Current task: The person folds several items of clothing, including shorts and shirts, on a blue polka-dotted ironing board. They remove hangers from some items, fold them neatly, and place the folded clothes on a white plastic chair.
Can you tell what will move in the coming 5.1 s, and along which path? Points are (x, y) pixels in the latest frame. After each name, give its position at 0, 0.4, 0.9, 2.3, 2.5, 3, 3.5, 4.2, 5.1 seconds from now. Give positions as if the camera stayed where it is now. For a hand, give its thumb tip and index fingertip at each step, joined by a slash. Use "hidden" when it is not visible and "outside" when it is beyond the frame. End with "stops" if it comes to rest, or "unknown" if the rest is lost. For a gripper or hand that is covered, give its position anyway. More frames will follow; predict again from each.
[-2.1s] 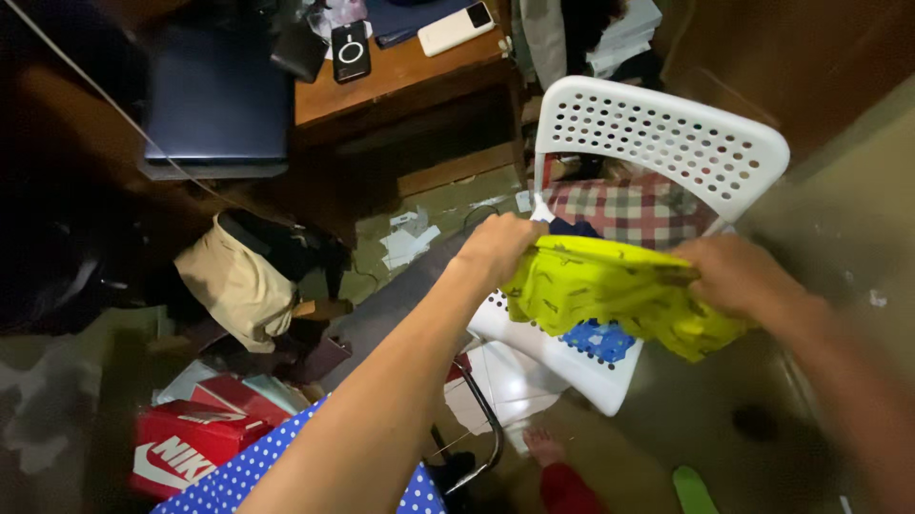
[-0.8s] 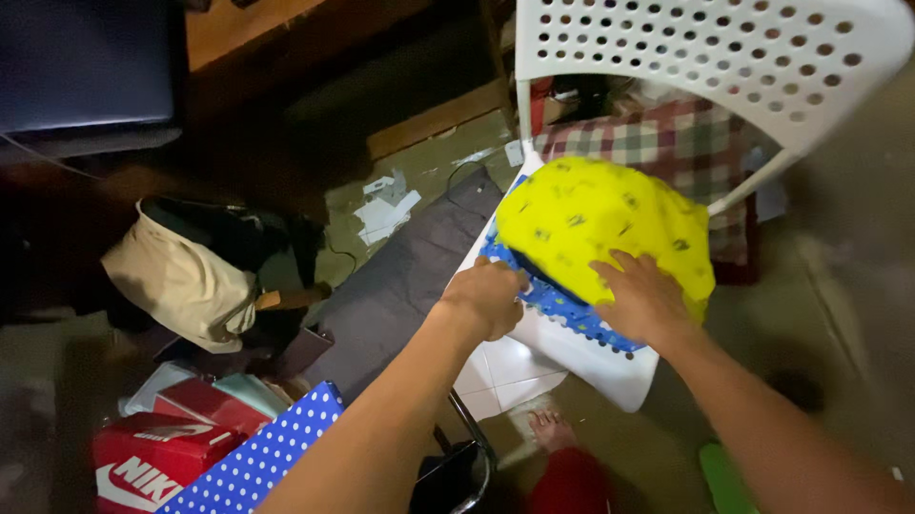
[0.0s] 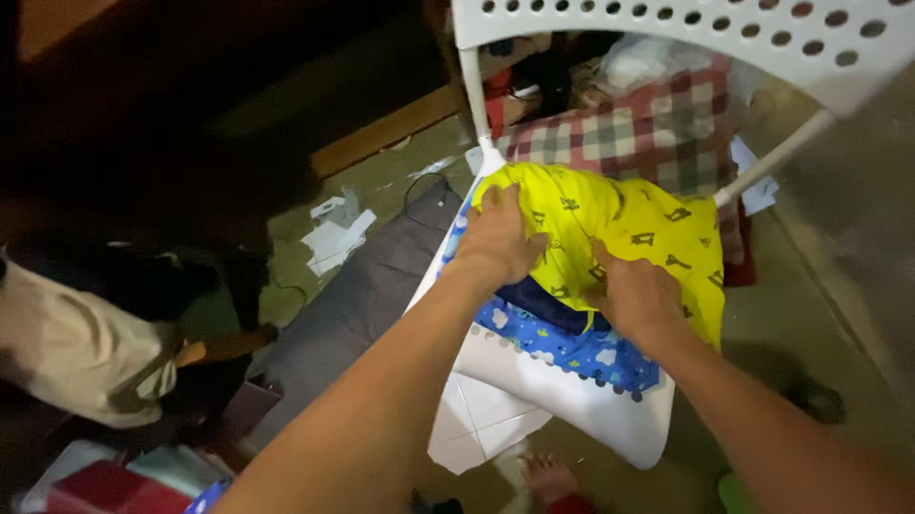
yellow patterned shorts: (608, 243) (617, 241) (621, 237) hidden hidden hidden hidden hidden (682, 178)
left hand: (544, 243)/(508, 186) (539, 222)/(516, 206) (535, 157)/(530, 169) unknown
right hand: (594, 293)/(595, 252) (592, 272)/(596, 273) (685, 251)/(693, 250) unknown

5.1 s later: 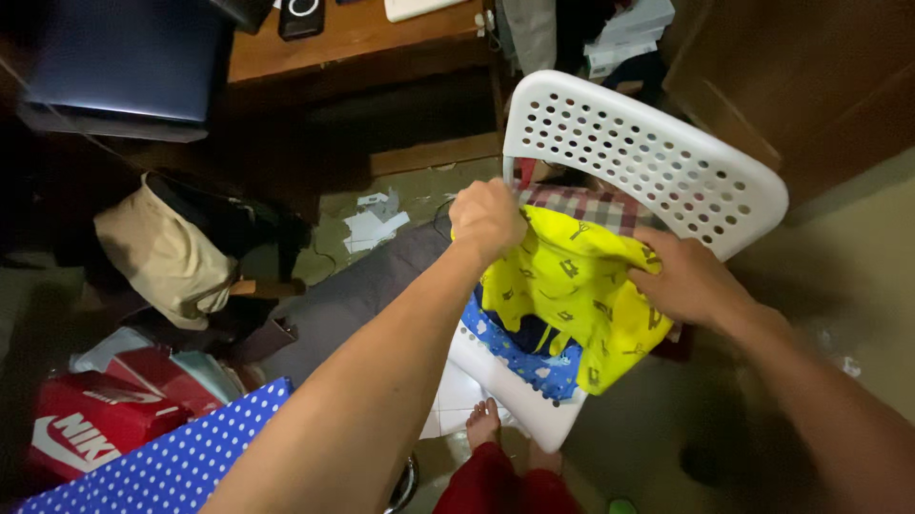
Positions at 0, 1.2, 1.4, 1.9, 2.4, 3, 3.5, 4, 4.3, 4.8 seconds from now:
yellow patterned shorts: (575, 286) (520, 302) (514, 306) (503, 316) (456, 362) hidden hidden hidden hidden hidden
left hand: (510, 218)/(501, 209) (480, 342)/(467, 326) (477, 351)/(466, 333) (455, 371)/(448, 350) (350, 403)/(344, 391) outside outside outside outside outside
right hand: (630, 276)/(627, 244) (526, 387)/(529, 381) (513, 400)/(520, 393) (506, 367)/(512, 340) (370, 403)/(375, 389) outside outside outside outside outside

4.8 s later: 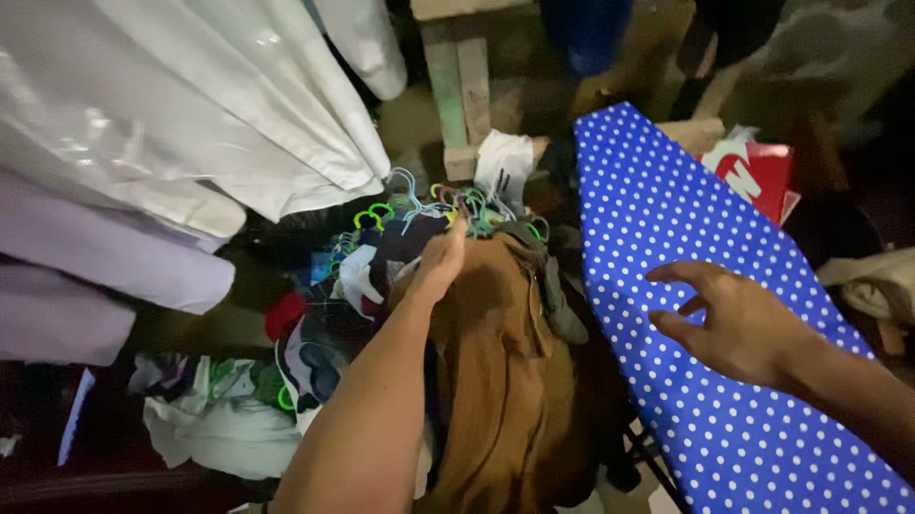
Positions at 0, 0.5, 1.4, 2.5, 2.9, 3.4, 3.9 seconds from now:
brown zip-collar shirt: (489, 364) (479, 353) outside (511, 418) (460, 414) (444, 385) (580, 324)
gray plastic hanger: hidden hidden hidden (644, 388) (486, 430) (469, 355) (876, 196)
small dark green cloth: (558, 293) (558, 293) outside (615, 337) (525, 303) hidden hidden
right hand: (648, 320)/(652, 276) (639, 249)/(645, 207) unknown

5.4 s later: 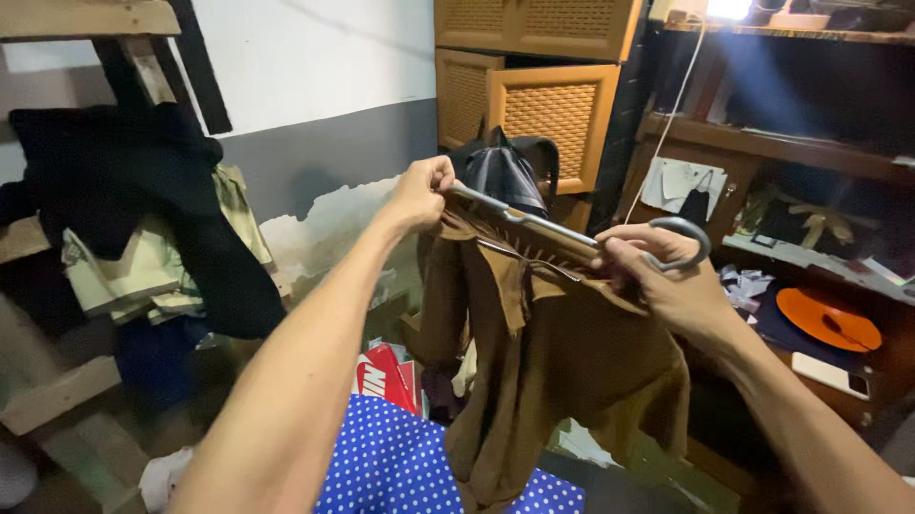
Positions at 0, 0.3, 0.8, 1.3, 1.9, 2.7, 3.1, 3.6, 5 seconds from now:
brown zip-collar shirt: (550, 350) (534, 366) (579, 404) outside hidden hidden hidden hidden (689, 434)
gray plastic hanger: (586, 243) (609, 236) (726, 254) outside hidden hidden hidden hidden hidden
left hand: (433, 197)/(444, 186) (495, 221)/(508, 220) (659, 240)/(656, 258) outside unknown
right hand: (612, 243)/(596, 242) (647, 239)/(628, 230) (811, 240)/(767, 240) outside unknown

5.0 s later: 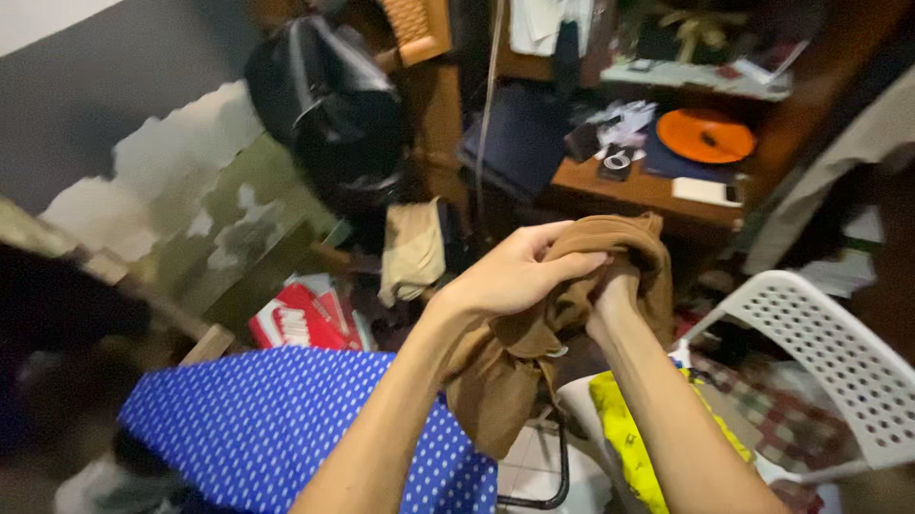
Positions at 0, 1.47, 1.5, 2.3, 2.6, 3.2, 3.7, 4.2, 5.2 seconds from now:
brown zip-collar shirt: (550, 321) (392, 368) (387, 370) (451, 360) (410, 411) (435, 394) (394, 389) (376, 391) (485, 413)
left hand: (597, 256)/(614, 242) (358, 292)/(376, 283) (355, 282)/(371, 273) (417, 364)/(455, 323) (376, 348)/(367, 307) (396, 346)/(413, 330) (329, 337)/(335, 328) (289, 338)/(324, 333) (505, 444)/(531, 415)
right hand: (614, 225)/(587, 220) (411, 281)/(402, 275) (403, 284)/(395, 279) (413, 369)/(413, 348) (426, 335)/(430, 306) (424, 317)/(414, 300) (381, 353)/(367, 344) (498, 372)/(498, 379) (480, 359)/(473, 340)

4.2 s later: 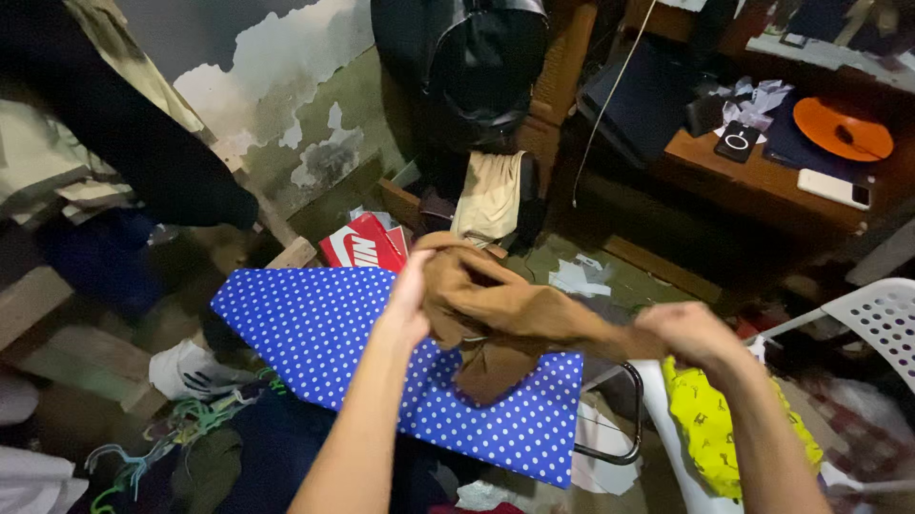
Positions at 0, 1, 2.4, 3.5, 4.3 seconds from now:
brown zip-collar shirt: (508, 317) (641, 354) (618, 378) (597, 335) (557, 330)
left hand: (433, 251)/(460, 253) (684, 383)/(711, 361) (635, 275)/(636, 267) (407, 240)/(399, 246) (607, 234)/(634, 210)
right hand: (638, 321)/(631, 328) (632, 303)/(619, 285) (628, 306)/(599, 301) (824, 320)/(854, 330) (648, 256)/(666, 227)

